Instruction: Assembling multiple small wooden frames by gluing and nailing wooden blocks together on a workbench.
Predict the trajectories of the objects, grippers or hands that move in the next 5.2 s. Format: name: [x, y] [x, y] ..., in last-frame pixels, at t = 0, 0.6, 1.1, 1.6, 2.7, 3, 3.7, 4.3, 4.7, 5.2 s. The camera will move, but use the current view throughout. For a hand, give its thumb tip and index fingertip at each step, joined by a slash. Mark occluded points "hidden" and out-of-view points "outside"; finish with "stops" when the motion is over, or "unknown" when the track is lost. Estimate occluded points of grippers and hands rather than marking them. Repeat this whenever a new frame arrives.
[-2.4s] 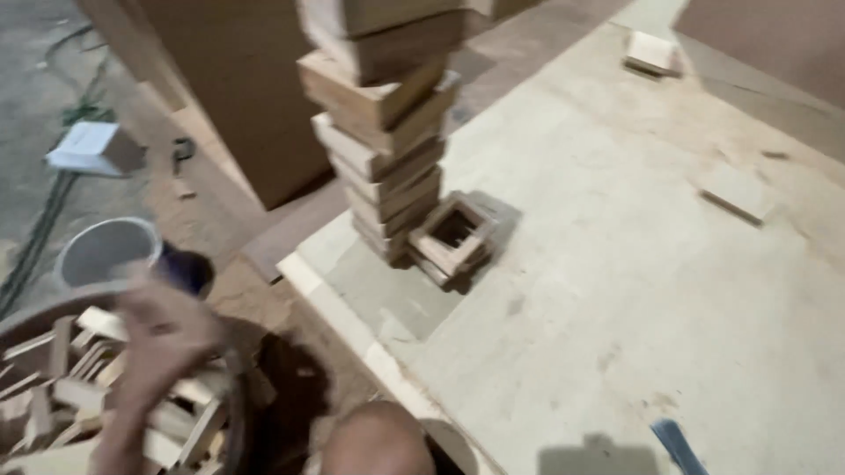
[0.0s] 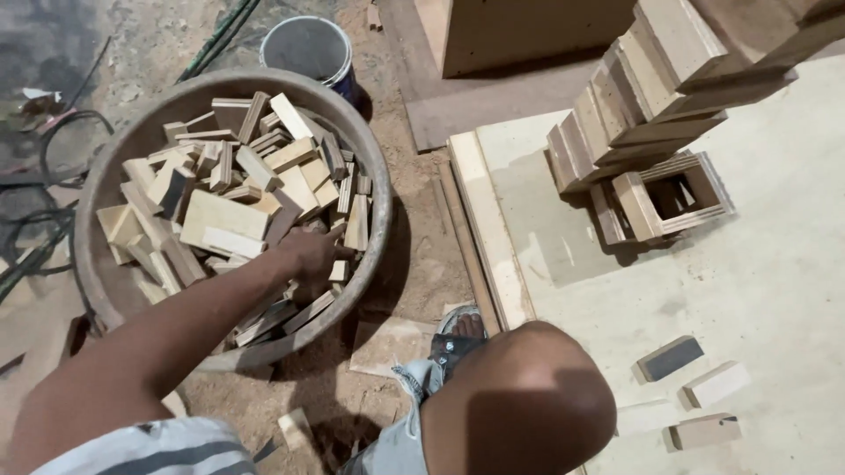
handful of wooden blocks: hidden [263, 192] [590, 292] [693, 388] [683, 318] [675, 295] stops
pale plywood block: hidden hidden hidden hidden hidden [624, 275] outside outside outside outside
yellowish plywood block: hidden hidden hidden [767, 404] [735, 346] [702, 340] stops
whitish plywood block: hidden hidden hidden hidden [702, 335] [684, 325] stops
left hand: [321, 283]/[348, 268] [279, 216]/[279, 180] [559, 287]/[593, 261] [647, 362]/[701, 318] [623, 329]/[664, 310] [606, 300]/[634, 283] outside outside outside outside

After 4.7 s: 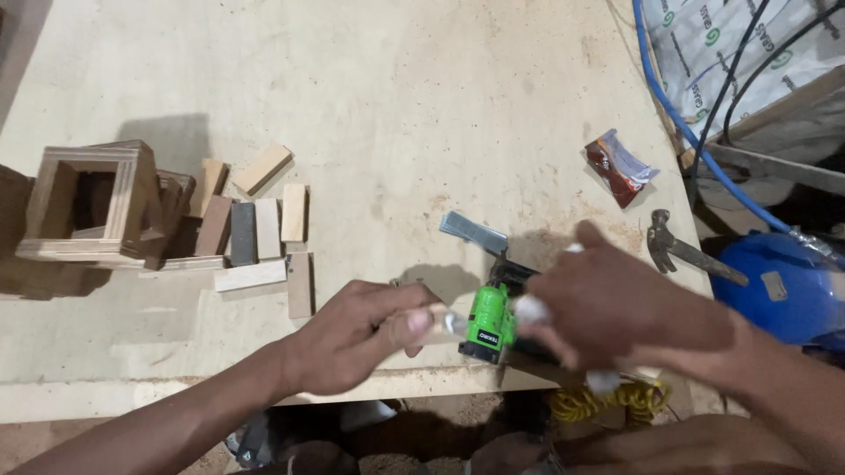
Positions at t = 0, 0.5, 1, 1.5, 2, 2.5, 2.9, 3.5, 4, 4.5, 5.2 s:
white plastic glue bag: [554, 317] [635, 266] stops
pale plywood block: [433, 323] [394, 267] [447, 246] [439, 256] [413, 280] [397, 290] [395, 293] [399, 301] [399, 302] [396, 300] hidden
brown plywood block with dark spot: [300, 285] [300, 285] [315, 272] [327, 260] [325, 266] [334, 295] [373, 287] [378, 296] [377, 298] [377, 297] [397, 299]
left hand: [419, 315]/[446, 328] [331, 202]/[411, 248] [367, 310]/[398, 248] [330, 265]/[343, 261] [331, 272]/[354, 257] [336, 247]/[370, 280] [379, 305]/[372, 274] [387, 314]/[384, 280] [387, 314]/[384, 283] [383, 315]/[379, 288] [398, 316]/[381, 307]
right hand: [522, 331]/[535, 326] [532, 274]/[553, 251] [454, 254]/[421, 220] [452, 249]/[418, 245] [417, 292]/[412, 263] [399, 304]/[392, 274] [393, 305]/[385, 278] [394, 310]/[384, 282] [394, 310]/[385, 282] [394, 310]/[384, 282] [506, 364]/[528, 312]

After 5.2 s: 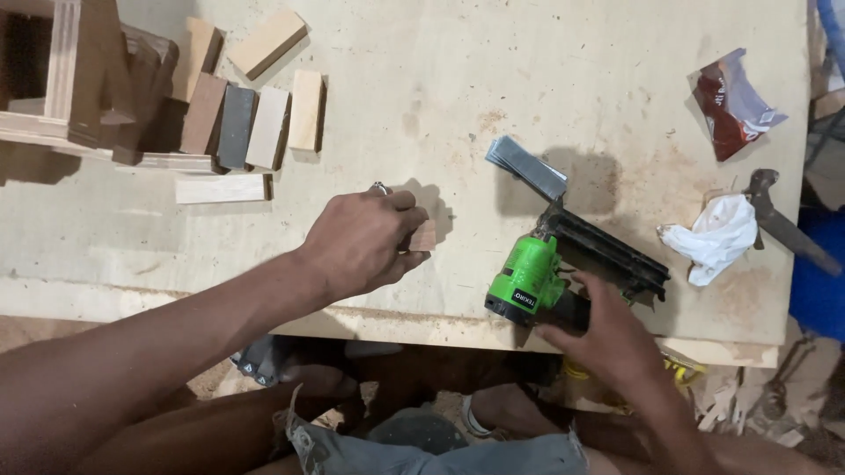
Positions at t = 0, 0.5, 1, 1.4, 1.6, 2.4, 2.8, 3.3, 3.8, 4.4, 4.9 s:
green pneumatic nail gun: [561, 273] [561, 274] [503, 224] [479, 225] [476, 213] [434, 224] [401, 236] [524, 257] [567, 310] [665, 362] [665, 362]
white plastic glue bag: [714, 236] [714, 236] [714, 236] [714, 236] [714, 236] [714, 236] [714, 236] [714, 236] [714, 236] [719, 233] [688, 225]
brown plywood block with dark spot: [420, 236] [416, 241] [387, 254] [382, 256] [385, 253] [390, 254] [393, 255] [315, 267] [345, 265] stops
yellowish plywood block: [306, 111] [306, 111] [306, 111] [306, 111] [306, 111] [306, 111] [306, 111] [306, 111] [306, 111] [306, 111] [342, 138]
left hand: [418, 257]/[399, 243] [425, 252]/[403, 241] [424, 240]/[405, 242] [425, 236]/[410, 243] [420, 243]/[407, 242] [422, 244]/[408, 245] [422, 250]/[408, 241] [400, 187]/[391, 156] [307, 232]/[365, 198] [329, 136]/[276, 97] [338, 163]/[318, 136]
right hand: [536, 328]/[572, 272] [572, 331]/[585, 275] [589, 281]/[602, 275] [574, 268]/[589, 259] [578, 265]/[584, 254] [562, 259]/[578, 247] [556, 259]/[565, 240] [591, 277]/[592, 187] [537, 342]/[561, 245] [640, 252]/[669, 187] [674, 212]/[671, 189]

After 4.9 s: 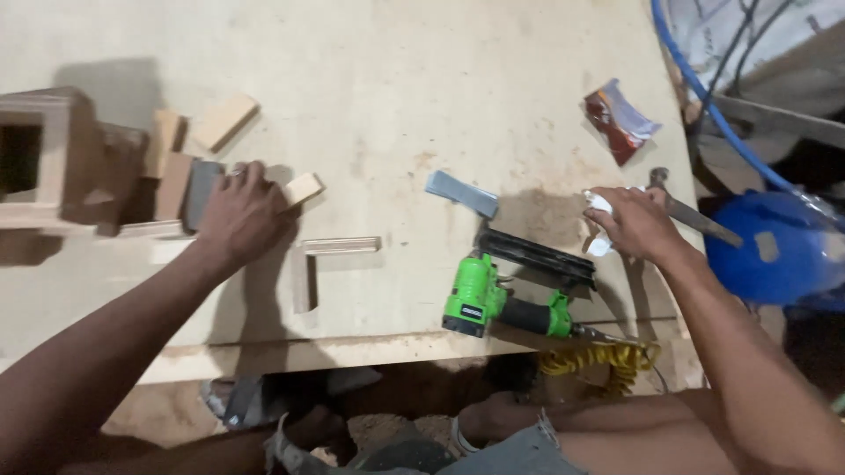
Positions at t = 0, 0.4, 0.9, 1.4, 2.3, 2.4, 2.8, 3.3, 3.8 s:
white plastic glue bag: [601, 222] [538, 236] [510, 292] [526, 276] [598, 216] stops
pale plywood block: [343, 245] [343, 245] [343, 245] [343, 245] [343, 245] [343, 245] [334, 256] [321, 269] hidden
brown plywood block with dark spot: [304, 277] [304, 277] [304, 277] [304, 277] [304, 277] [304, 277] [325, 250] [295, 207] [339, 264]
yellowish plywood block: [298, 191] [388, 243] [424, 267] [425, 278] [451, 226] [454, 235] [451, 251] [429, 244] [382, 256]
left hand: [297, 212]/[278, 192] [354, 256]/[385, 242] [394, 263]/[409, 264] [385, 287]/[413, 280] [357, 318]/[350, 278] [287, 329]/[325, 272] [337, 265]/[334, 247] [325, 215]/[326, 195] [367, 286]/[360, 242]
right hand: [588, 213]/[584, 195] [531, 267]/[516, 220] [516, 329]/[484, 270] [531, 283]/[526, 273] [459, 199]/[409, 194] [458, 207]/[400, 218] [486, 211]/[413, 236] [445, 218]/[407, 222] [371, 273]/[374, 245]

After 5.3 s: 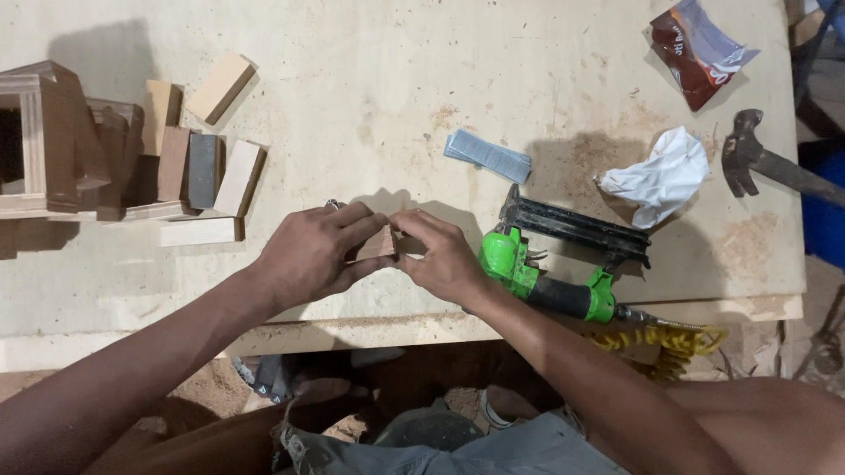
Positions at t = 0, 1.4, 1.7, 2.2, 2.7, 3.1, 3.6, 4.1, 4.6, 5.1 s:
green pneumatic nail gun: [554, 264] [554, 264] [554, 264] [527, 263] [438, 224] [364, 240] [332, 246] [281, 258] [438, 296] [482, 304]
brown plywood block with dark spot: [376, 243] [358, 241] [351, 239] [311, 269] [312, 280] [301, 288] [304, 283] [304, 280] [260, 288] hidden
yellowish plywood block: [399, 241] [400, 243] hidden hidden hidden hidden hidden hidden hidden [305, 262]
left hand: [387, 262]/[385, 225] [387, 261]/[385, 229] [387, 261]/[385, 229] [396, 264]/[375, 245] [402, 268]/[391, 232] [404, 273]/[389, 241] [402, 271]/[388, 233] [401, 273]/[387, 233] [383, 254]/[387, 218] [293, 197]/[269, 166]
right hand: [384, 251]/[379, 226] [387, 253]/[377, 235] [446, 248]/[440, 206] [544, 318]/[536, 237] [528, 270]/[500, 244] [481, 265]/[501, 251] [488, 257]/[506, 245] [476, 253]/[493, 236] [532, 284]/[535, 219] [531, 321]/[537, 227]

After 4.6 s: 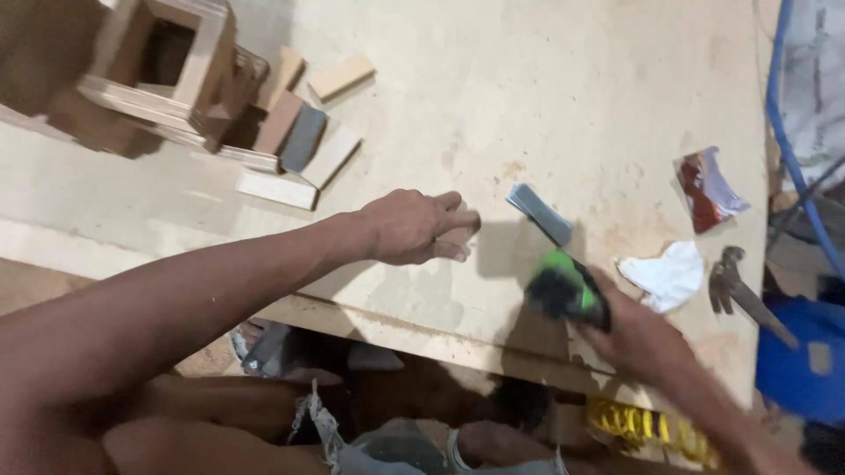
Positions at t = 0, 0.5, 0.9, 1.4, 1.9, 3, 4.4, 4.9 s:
green pneumatic nail gun: [568, 290] [589, 310] [621, 325] stops
white plastic glue bag: [665, 274] [665, 274] [645, 274] [636, 258] [621, 306] [601, 346] [693, 267] [693, 267]
pale plywood block: hidden [403, 194] [406, 193] [500, 224] [541, 255] [537, 208] [414, 221] [428, 227]
yellowish plywood block: hidden [381, 242] [384, 241] [468, 293] [495, 324] [507, 293] [478, 234] [492, 238]
whitish plywood block: [331, 154] [331, 154] [331, 154] [331, 154] [331, 154] [331, 154] [353, 148] [348, 157]
left hand: [470, 254]/[471, 228] [400, 183]/[377, 150] [369, 278]/[397, 179] [447, 306]/[498, 210] [472, 342]/[544, 230] [487, 313]/[538, 184] [350, 158]/[348, 136] [346, 156]/[343, 113]
right hand: [573, 321]/[582, 269] [550, 358]/[573, 278] [617, 274]/[637, 232] [629, 249]/[633, 230] [595, 308]/[599, 277] [574, 327]/[602, 357] [450, 253]/[461, 229] [464, 255]/[473, 229]

